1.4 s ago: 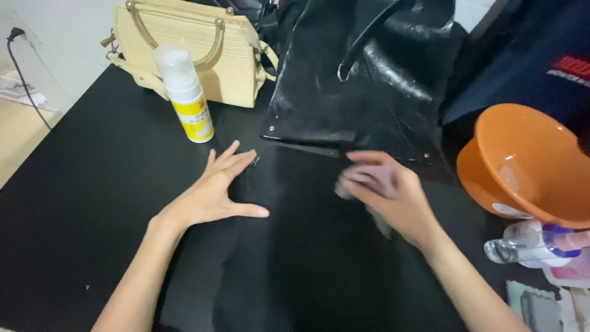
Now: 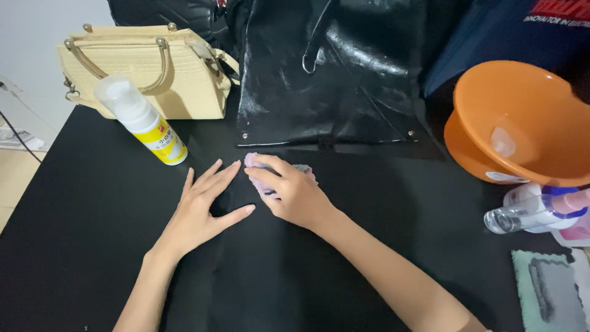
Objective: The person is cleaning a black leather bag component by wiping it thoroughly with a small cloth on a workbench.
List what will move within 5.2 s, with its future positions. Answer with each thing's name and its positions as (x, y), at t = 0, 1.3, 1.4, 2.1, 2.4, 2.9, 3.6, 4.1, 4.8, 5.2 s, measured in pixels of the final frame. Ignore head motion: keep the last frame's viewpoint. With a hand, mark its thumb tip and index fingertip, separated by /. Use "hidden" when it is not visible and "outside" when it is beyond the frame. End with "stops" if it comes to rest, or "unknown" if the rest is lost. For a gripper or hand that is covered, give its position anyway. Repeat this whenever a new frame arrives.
small pale pink cloth: (269, 178) (290, 140) (281, 143) (258, 166) (267, 164) (267, 182) (262, 187) (266, 182) (265, 190) (264, 184)
left hand: (251, 212)/(242, 167) (255, 213)/(240, 165) (255, 213)/(238, 166) (253, 207)/(237, 167) (249, 198)/(239, 167) (248, 198)/(246, 174) (248, 199)/(245, 180) (247, 198)/(245, 180) (246, 195)/(238, 180) (231, 185)/(236, 175)
right hand: (261, 186)/(248, 173) (293, 140)/(286, 118) (285, 145)/(269, 130) (257, 164)/(244, 165) (261, 158)/(256, 160) (260, 178)/(252, 180) (259, 180)/(252, 184) (261, 170)/(254, 174) (256, 185)/(255, 188) (260, 180)/(251, 182)

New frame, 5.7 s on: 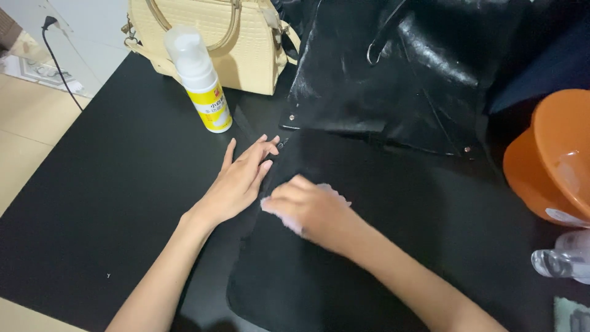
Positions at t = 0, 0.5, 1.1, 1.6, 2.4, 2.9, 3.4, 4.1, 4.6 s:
small pale pink cloth: (289, 219) (298, 197) (290, 218) (284, 238) (302, 201) (315, 182) (295, 210) (315, 214) (315, 193)
right hand: (279, 211)/(269, 211) (289, 194)/(281, 189) (280, 208)/(271, 207) (270, 230)/(256, 235) (298, 197)/(279, 198) (315, 179)/(299, 174) (291, 205)/(278, 212) (307, 211)/(285, 217) (307, 191)/(295, 187)

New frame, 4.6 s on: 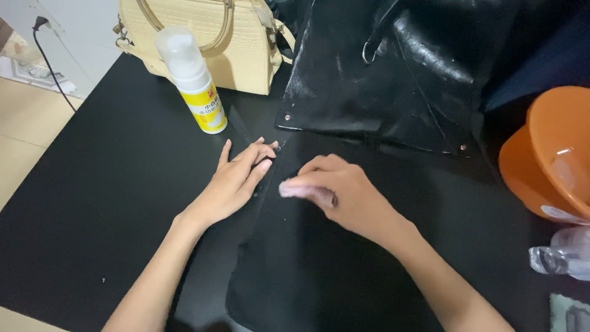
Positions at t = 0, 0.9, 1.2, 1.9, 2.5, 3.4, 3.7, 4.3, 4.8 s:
small pale pink cloth: (311, 194) (340, 166) (339, 166) (340, 164) (308, 175) (285, 261) (284, 262) (292, 235) (296, 248)
left hand: (271, 165)/(276, 158) (285, 205)/(270, 176) (249, 149)/(243, 169) (252, 157)/(243, 165) (275, 248)/(279, 150) (274, 189)/(279, 149) stops
right hand: (303, 193)/(290, 189) (325, 163)/(314, 155) (327, 164)/(316, 156) (326, 159)/(317, 148) (304, 170)/(290, 162) (283, 258)/(258, 245) (277, 253)/(258, 237) (286, 233)/(268, 224) (295, 245)/(265, 231)

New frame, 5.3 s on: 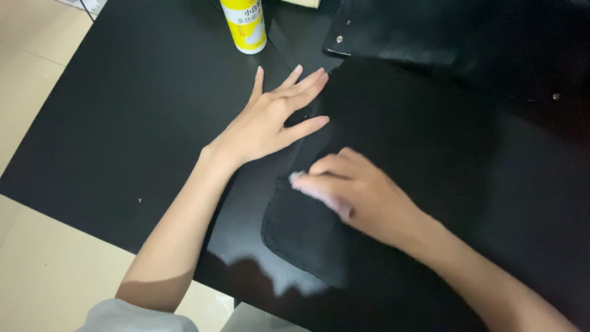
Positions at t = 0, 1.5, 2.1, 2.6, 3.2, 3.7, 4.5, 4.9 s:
small pale pink cloth: (327, 197) (334, 185) (319, 229) (327, 198) (325, 190) (307, 250) (315, 231) (317, 228)
right hand: (329, 199)/(295, 180) (340, 176)/(306, 160) (314, 216)/(278, 210) (325, 191)/(298, 177) (326, 190)/(302, 172) (289, 243)/(274, 227) (310, 220)/(281, 208) (301, 218)/(282, 216)

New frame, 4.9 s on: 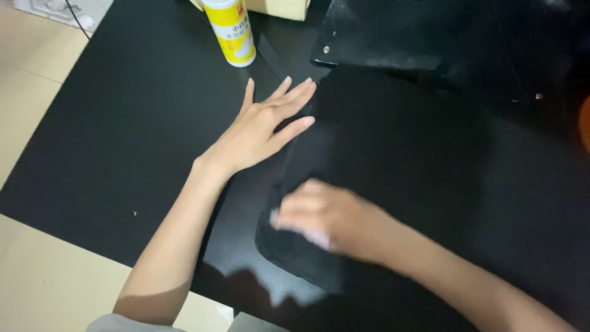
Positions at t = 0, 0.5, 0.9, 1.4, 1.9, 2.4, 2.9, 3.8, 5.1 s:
small pale pink cloth: (312, 235) (316, 239) (332, 201) (349, 161) (339, 135) (362, 90) (348, 105) (363, 104) (366, 101)
left hand: (309, 124)/(317, 89) (309, 124)/(316, 87) (310, 125)/(319, 88) (308, 126)/(317, 87) (310, 126)/(318, 87) (308, 135)/(320, 90) (306, 139)/(319, 95) (306, 136)/(317, 94) (314, 128)/(318, 91)
right hand: (295, 226)/(276, 225) (301, 222)/(297, 227) (321, 193)/(300, 189) (347, 159)/(327, 144) (350, 130)/(320, 128) (352, 77)/(342, 80) (337, 96)/(328, 102) (359, 106)/(348, 92) (361, 88)/(357, 91)

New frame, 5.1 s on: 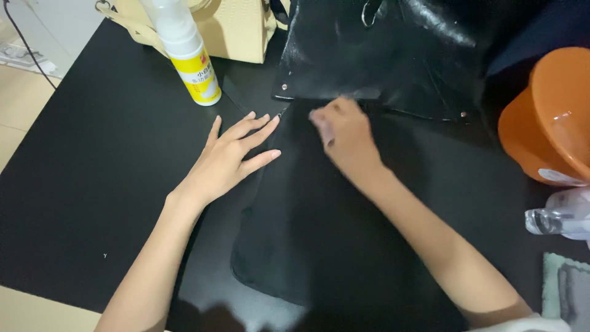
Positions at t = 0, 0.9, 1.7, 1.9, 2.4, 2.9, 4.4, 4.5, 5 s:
small pale pink cloth: (324, 128) (303, 242) (290, 260) (301, 207) (300, 247) (301, 275) (333, 252) (341, 227) (317, 226)
left hand: (278, 156)/(279, 123) (275, 156)/(279, 119) (273, 157)/(277, 119) (279, 154)/(277, 120) (274, 156)/(278, 119) (274, 155)/(278, 117) (275, 156)/(278, 118) (275, 156)/(279, 117) (280, 179)/(289, 132)
right hand: (317, 118)/(315, 120) (286, 238)/(278, 246) (286, 250)/(273, 254) (289, 198)/(285, 204) (284, 242)/(280, 251) (285, 274)/(281, 287) (321, 259)/(306, 256) (317, 231)/(307, 217) (310, 216)/(297, 215)

